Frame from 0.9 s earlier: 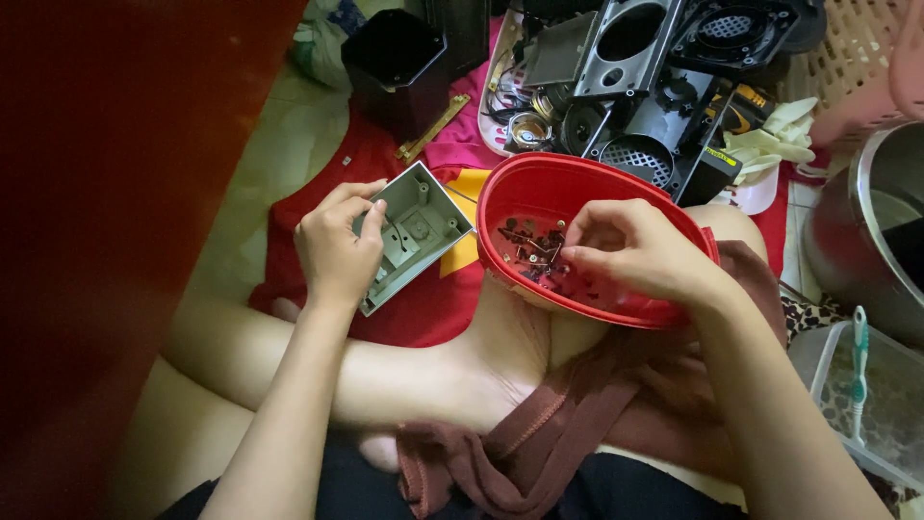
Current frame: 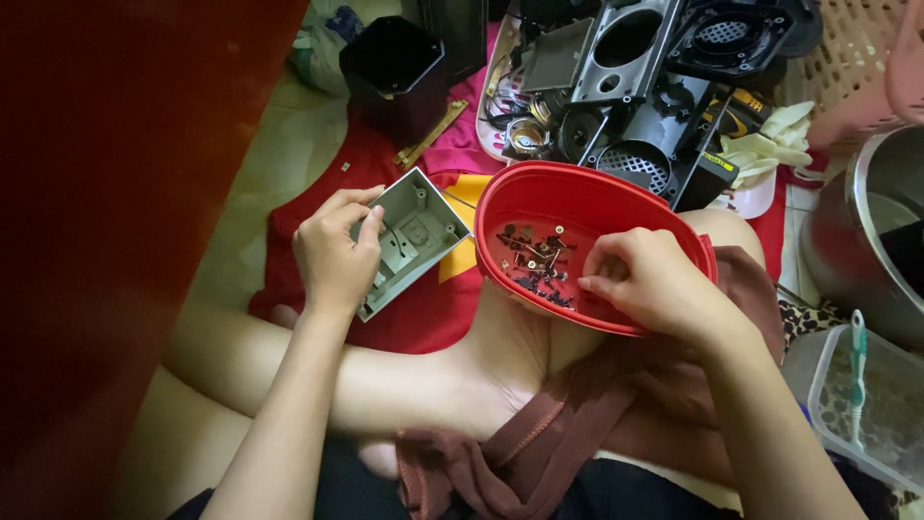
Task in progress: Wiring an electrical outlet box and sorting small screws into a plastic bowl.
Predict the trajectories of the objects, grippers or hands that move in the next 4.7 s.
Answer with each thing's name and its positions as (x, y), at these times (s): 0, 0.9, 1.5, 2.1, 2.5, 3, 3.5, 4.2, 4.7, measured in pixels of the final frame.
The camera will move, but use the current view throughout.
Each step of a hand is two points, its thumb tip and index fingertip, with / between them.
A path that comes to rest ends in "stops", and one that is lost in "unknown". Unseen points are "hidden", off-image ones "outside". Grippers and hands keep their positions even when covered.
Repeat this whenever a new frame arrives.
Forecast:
right hand: (588, 289)/(587, 285) (592, 288)/(590, 287) (570, 264)/(562, 263) (592, 277)/(586, 270) (535, 280)/(519, 263) (592, 277)/(559, 296) (581, 277)/(580, 278) (531, 297)/(539, 291) (547, 290)/(535, 282)

